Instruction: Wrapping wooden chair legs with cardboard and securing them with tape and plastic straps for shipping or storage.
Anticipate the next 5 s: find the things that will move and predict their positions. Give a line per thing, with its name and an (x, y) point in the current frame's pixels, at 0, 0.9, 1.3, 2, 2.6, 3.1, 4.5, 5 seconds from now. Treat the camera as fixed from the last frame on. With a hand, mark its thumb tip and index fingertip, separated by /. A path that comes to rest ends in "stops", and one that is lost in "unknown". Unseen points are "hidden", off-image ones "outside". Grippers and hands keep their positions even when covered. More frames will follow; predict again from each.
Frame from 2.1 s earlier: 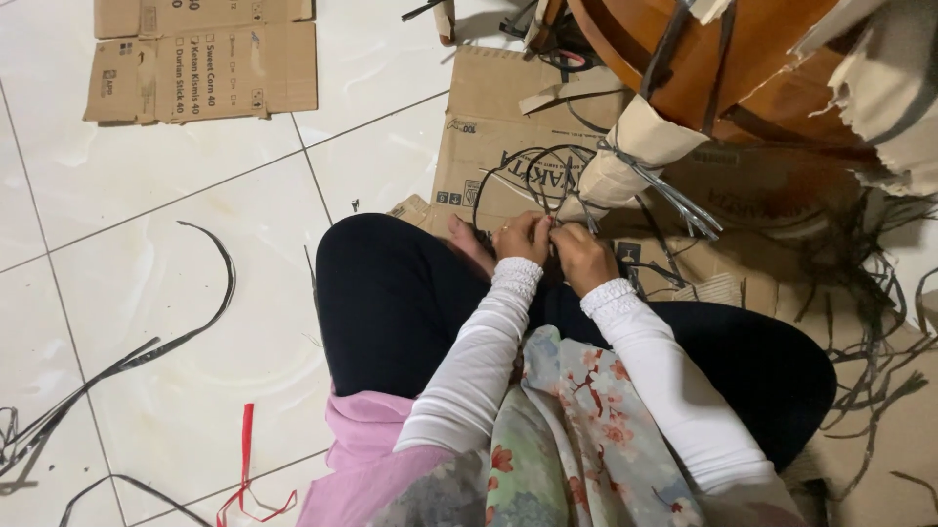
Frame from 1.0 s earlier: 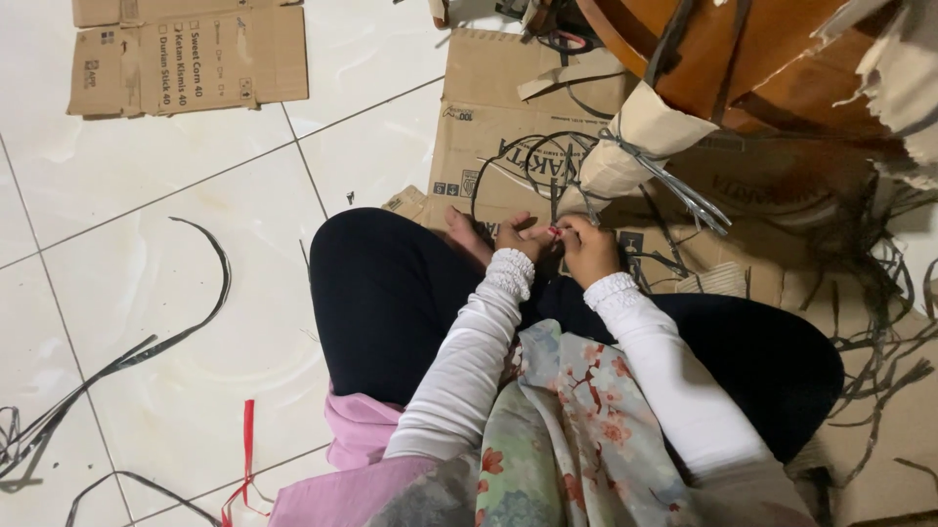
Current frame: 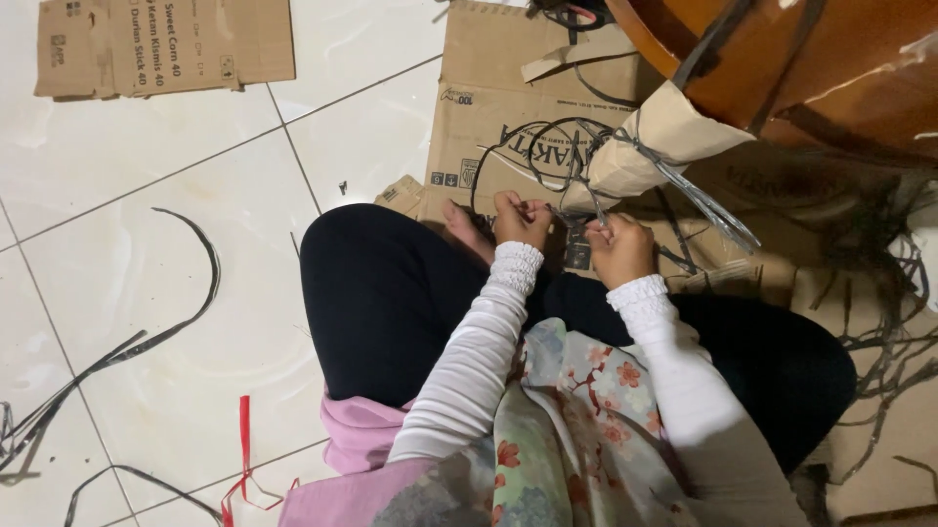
black plastic strap: (566, 201) (570, 177) (553, 188) (570, 187) (590, 242) (620, 247) (651, 236) (680, 245)
left hand: (545, 208)/(520, 201) (513, 176)/(511, 169) (505, 212)/(505, 211) (484, 166)/(489, 184) (581, 261)/(584, 266) (593, 297)/(629, 267) (627, 275)/(636, 268) (633, 275)/(639, 275)
right hand: (591, 236)/(589, 230) (571, 261)/(577, 256) (575, 259)/(586, 231) (642, 217)/(653, 224) (608, 284)/(618, 247) (691, 232)/(700, 250) (693, 207)/(693, 184) (743, 192)/(742, 180)

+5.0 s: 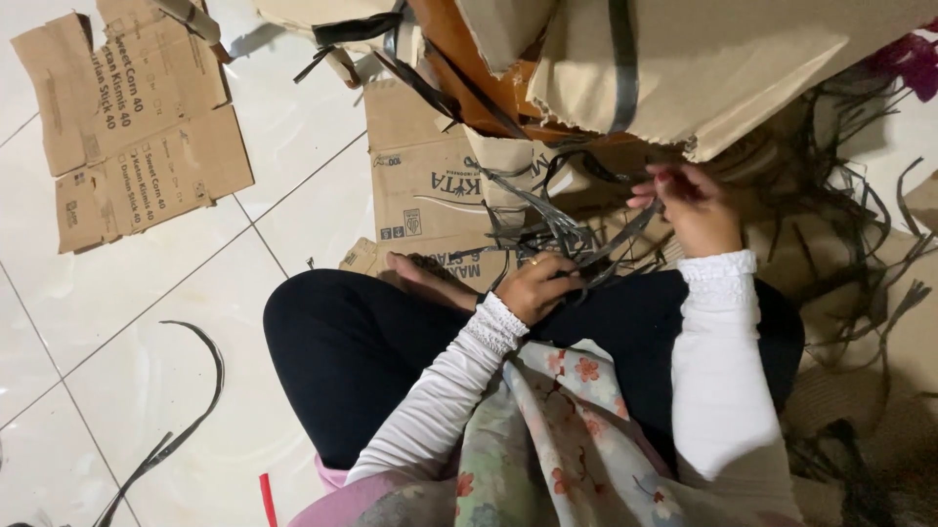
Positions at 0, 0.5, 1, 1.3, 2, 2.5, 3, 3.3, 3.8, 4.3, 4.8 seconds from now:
black plastic strap: (608, 244) (602, 261) (604, 254) (605, 239) (633, 222) (593, 214) (616, 260) (582, 245) (608, 289) (610, 264) (592, 257)
left hand: (571, 285)/(582, 283) (558, 301)/(590, 289) (575, 301)/(597, 294) (543, 289)/(561, 283) (622, 258)/(610, 245) (599, 228)/(572, 218) (575, 275)/(581, 266) (579, 253)/(586, 233) (560, 306)/(572, 309) (502, 261)/(496, 252) (534, 252)/(534, 244)
right hand: (651, 178)/(646, 168) (655, 217)/(659, 207) (593, 203)/(591, 229) (703, 178)/(684, 176) (728, 172)/(675, 166) (618, 232)/(617, 185) (664, 182)/(677, 156) (623, 241)/(613, 228) (657, 236)/(644, 228) (665, 230)/(657, 218) (653, 218)/(656, 181)

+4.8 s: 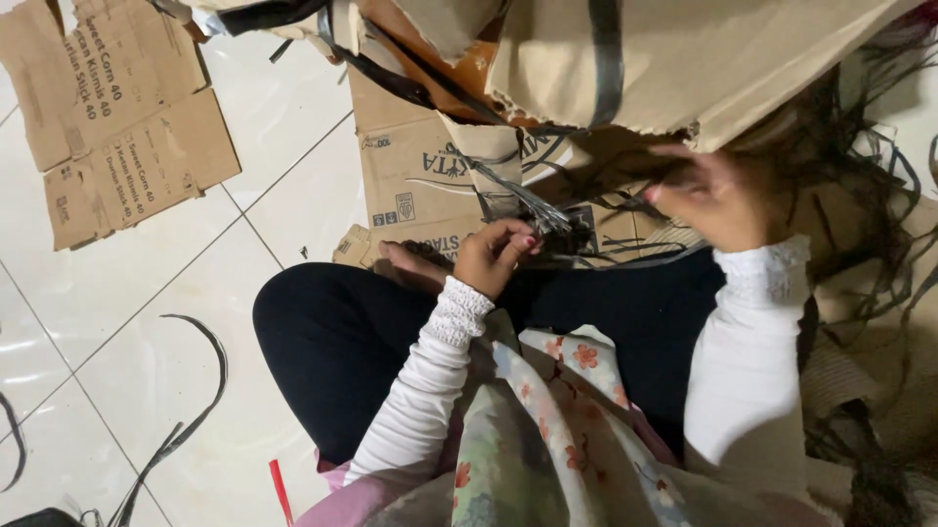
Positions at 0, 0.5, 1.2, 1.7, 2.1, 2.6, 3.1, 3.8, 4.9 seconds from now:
wooden chair wrapped in cardboard: (616, 59) (616, 59) (616, 59) (616, 59) (616, 59) (616, 59) (616, 59) outside outside
black plastic strap: (594, 242) (635, 220) (637, 230) (627, 214) (619, 209) (617, 198) (517, 247) hidden hidden
left hand: (532, 239)/(531, 231) (550, 248)/(559, 227) (671, 277)/(696, 257) (543, 229)/(539, 207) (565, 192)/(564, 198) (606, 211)/(604, 200) (506, 250)/(479, 242) (485, 200)/(468, 168) (468, 216)/(382, 200)
right hand: (657, 199)/(659, 158) (740, 152)/(731, 190) (640, 216)/(652, 218) (681, 182)/(702, 214) (676, 181)/(704, 149) (657, 147)/(643, 175) (533, 208)/(552, 190) (471, 209)/(497, 218) (646, 134)/(694, 102)

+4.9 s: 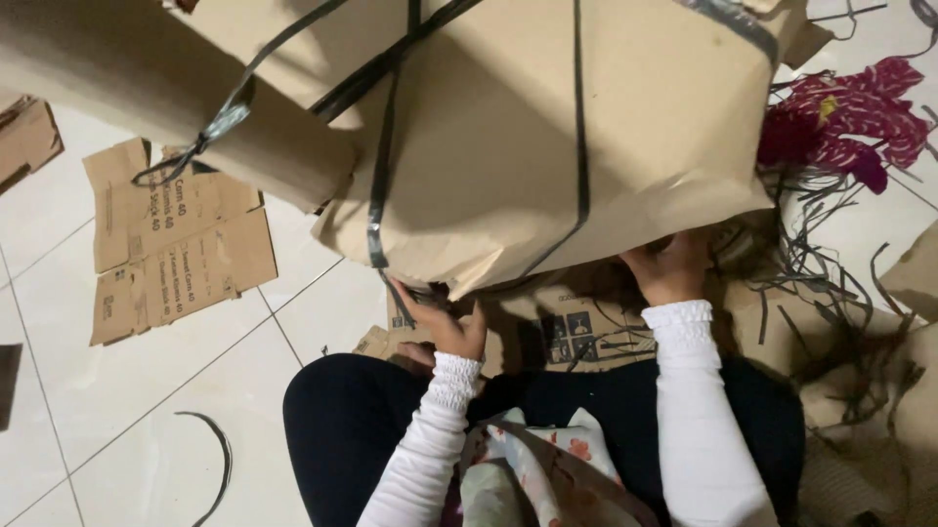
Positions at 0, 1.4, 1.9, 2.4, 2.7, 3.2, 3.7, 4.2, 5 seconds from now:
wooden chair wrapped in cardboard: (513, 132) (555, 95) (499, 90) (499, 90) (499, 90) (499, 90) (499, 90) (499, 90) (475, 3)
plain cardboard sheet: hidden hidden hidden hidden (712, 161) (712, 161) (712, 161) (729, 127) hidden
left hand: (474, 297)/(398, 281) (439, 226)/(394, 190) (483, 288)/(455, 245) (540, 313)/(531, 287) (587, 340)/(605, 342) (640, 314)/(666, 311) (599, 229)/(568, 197) (602, 166)/(586, 154) (607, 165)/(579, 149)
right hand: (629, 232)/(670, 206) (548, 267)/(586, 275) (549, 290)/(576, 269) (539, 284)/(563, 276) (544, 293)/(563, 274) (652, 227)/(664, 232) (641, 226)/(646, 243) (670, 205)/(673, 224) unknown

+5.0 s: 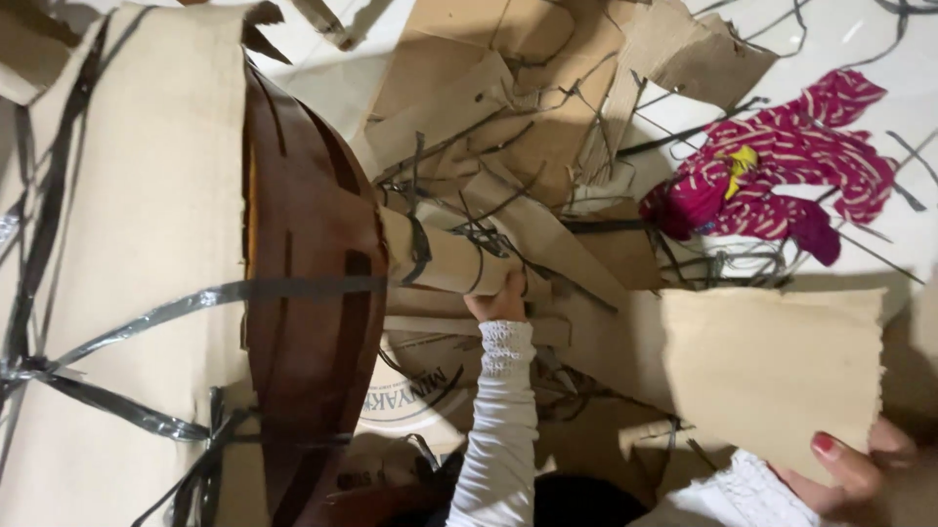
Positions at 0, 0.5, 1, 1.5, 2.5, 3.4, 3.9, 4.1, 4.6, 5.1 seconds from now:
wooden chair wrapped in cardboard: (191, 285) (223, 274) (389, 260) stops
plain cardboard sheet: hidden hidden (745, 374) (711, 333) outside outside outside outside outside outside
black and red scissors: hidden hidden (525, 301) (540, 307) outside outside outside outside outside outside
left hand: (522, 274)/(489, 260) (522, 274)/(484, 255) (630, 386)/(626, 339) (552, 299)/(506, 271) outside outside outside/(177, 522) outside/(187, 512) outside/(164, 514) outside/(179, 506)

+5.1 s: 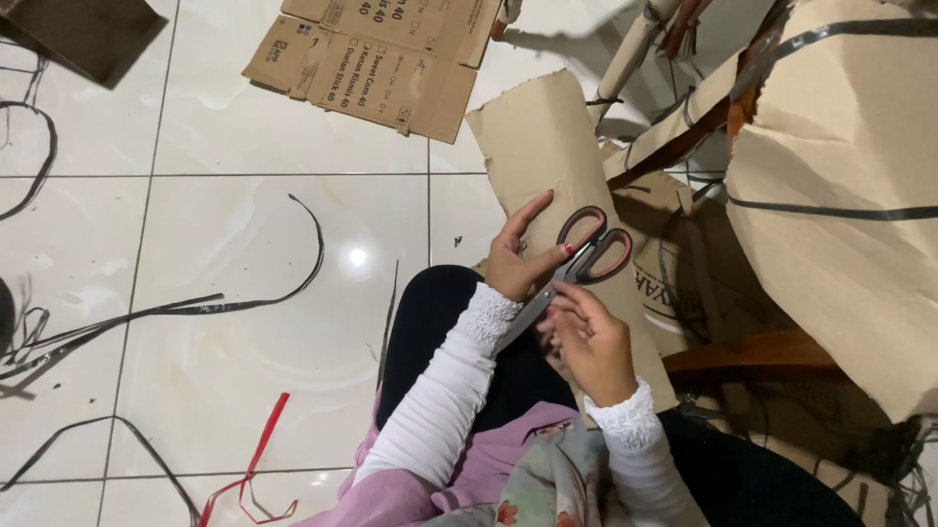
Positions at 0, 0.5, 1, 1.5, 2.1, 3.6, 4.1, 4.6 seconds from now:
plain cardboard sheet: (569, 234) (575, 253) (566, 247) (563, 229) (566, 230) (569, 226) (579, 228) (579, 248)
black and red scissors: (569, 271) (575, 289) (649, 361) (619, 379) (606, 374) (606, 373) (613, 349) (618, 341)
left hand: (569, 250)/(540, 193) (574, 259)/(565, 197) (537, 224)/(493, 169) (528, 203)/(497, 163) (563, 220)/(517, 167) (562, 223)/(513, 166) (570, 232)/(524, 167) (569, 252)/(523, 186)
right hand: (557, 312)/(558, 283) (608, 289)/(592, 260) (631, 404)/(629, 379) (619, 369)/(612, 411) (595, 370)/(595, 416) (595, 366)/(595, 403) (607, 347)/(598, 384) (615, 334)/(604, 370)

